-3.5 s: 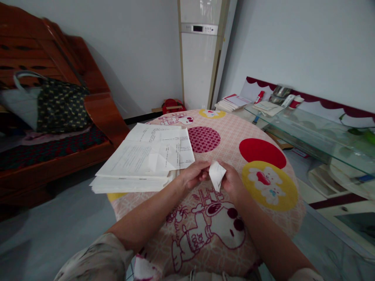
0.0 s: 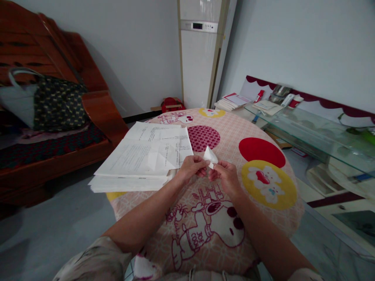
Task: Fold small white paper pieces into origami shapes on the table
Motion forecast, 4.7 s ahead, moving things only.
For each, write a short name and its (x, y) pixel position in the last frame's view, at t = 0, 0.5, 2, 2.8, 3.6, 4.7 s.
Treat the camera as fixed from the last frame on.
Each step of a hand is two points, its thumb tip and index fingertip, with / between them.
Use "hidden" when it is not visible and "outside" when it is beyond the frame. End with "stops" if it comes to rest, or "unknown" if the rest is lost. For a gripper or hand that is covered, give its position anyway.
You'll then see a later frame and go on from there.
small folded white paper: (210, 157) (208, 155) (215, 160) (212, 164) (206, 168) (217, 162)
left hand: (211, 163)/(206, 167) (209, 162)/(200, 152) (210, 162)/(207, 147) (210, 160)/(206, 159) (208, 159)/(204, 159) (212, 158)/(210, 156)
right hand: (213, 165)/(213, 169) (211, 163)/(210, 168) (218, 161)/(216, 160) (214, 165)/(213, 167) (211, 167)/(209, 170) (223, 159)/(220, 162)

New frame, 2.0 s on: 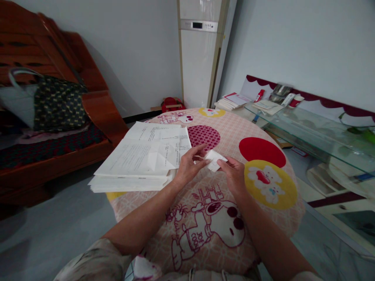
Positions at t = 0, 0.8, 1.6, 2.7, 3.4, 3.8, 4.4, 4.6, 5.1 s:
small folded white paper: (215, 160) (212, 164) (206, 168) (218, 162) (221, 158) (220, 158) (212, 163) (210, 164) (211, 169)
left hand: (210, 161)/(207, 147) (210, 160)/(206, 159) (208, 159)/(204, 159) (212, 158)/(210, 156) (215, 165)/(211, 167) (212, 161)/(208, 158) (209, 158)/(206, 161) (208, 157)/(204, 162) (210, 160)/(205, 166)
right hand: (218, 161)/(216, 160) (215, 165)/(213, 167) (211, 167)/(209, 170) (223, 159)/(220, 162) (228, 156)/(224, 157) (227, 157)/(224, 158) (220, 161)/(216, 165) stops

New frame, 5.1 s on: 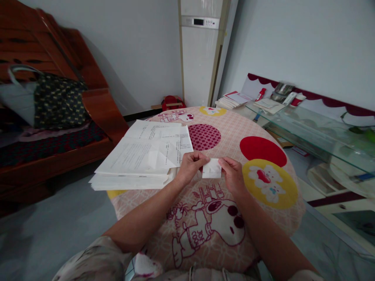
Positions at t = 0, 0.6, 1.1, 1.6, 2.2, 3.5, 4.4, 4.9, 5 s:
small folded white paper: (212, 168) (210, 172) (219, 165) (219, 164) (211, 168) (208, 172) stops
left hand: (211, 158)/(206, 164) (210, 159)/(203, 168) (218, 166)/(213, 167) (215, 162)/(207, 168) (212, 159)/(205, 165) (204, 187)/(206, 182) (206, 190)/(211, 188) (202, 177)/(205, 175) (202, 172)/(205, 167)
right hand: (219, 161)/(218, 166) (215, 164)/(214, 169) (222, 159)/(222, 162) (222, 158)/(221, 162) (216, 163)/(216, 170) (218, 172)/(222, 173) (219, 171)/(219, 172) (216, 174)/(218, 174) (216, 174)/(218, 174)

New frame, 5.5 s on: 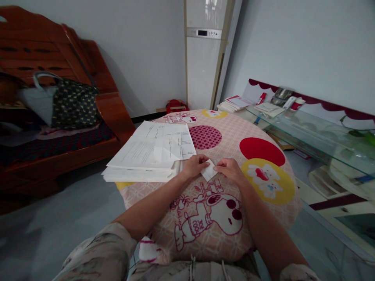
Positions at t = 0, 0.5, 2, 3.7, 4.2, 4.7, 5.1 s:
small folded white paper: (209, 170) (209, 173) (214, 163) (210, 168) (211, 169) (211, 172) (212, 172)
left hand: (209, 164)/(209, 163) (211, 161)/(207, 166) (212, 171)/(213, 167) (205, 171)/(206, 171) (204, 168)/(203, 169) (204, 169)/(203, 171) (208, 170)/(206, 170)

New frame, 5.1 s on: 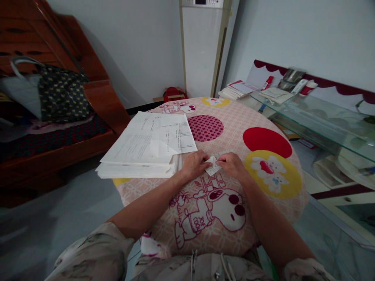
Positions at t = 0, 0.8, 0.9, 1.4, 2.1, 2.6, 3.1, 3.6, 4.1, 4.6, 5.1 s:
left hand: (209, 163)/(207, 163) (207, 160)/(203, 163) (207, 160)/(203, 163) (206, 160)/(202, 161) (207, 160)/(205, 159) (209, 158)/(206, 160) (210, 154)/(207, 158) (213, 155)/(208, 159) (215, 157)/(209, 162) (219, 163)/(215, 167) (216, 166)/(214, 168)

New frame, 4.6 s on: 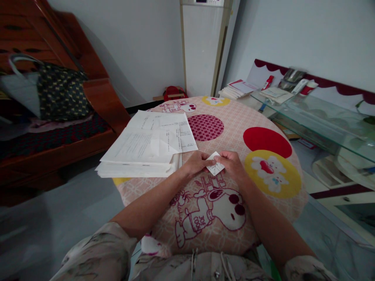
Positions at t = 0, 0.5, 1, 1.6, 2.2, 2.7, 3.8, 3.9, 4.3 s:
small folded white paper: (215, 164) (216, 165) (217, 165) (213, 163) (209, 160) (216, 152) (213, 160) stops
left hand: (220, 163)/(215, 166) (216, 166)/(214, 168) (214, 167)/(215, 169) (215, 163)/(214, 165) (211, 159)/(210, 160) (207, 145)/(209, 157) (208, 157)/(208, 155) (207, 155)/(208, 155) (213, 157)/(210, 158)
right hand: (214, 157)/(217, 162) (215, 159)/(218, 164) (216, 159)/(218, 163) (214, 163)/(214, 165) (224, 157)/(224, 159) (218, 155)/(216, 155) (219, 158)/(215, 156) stops

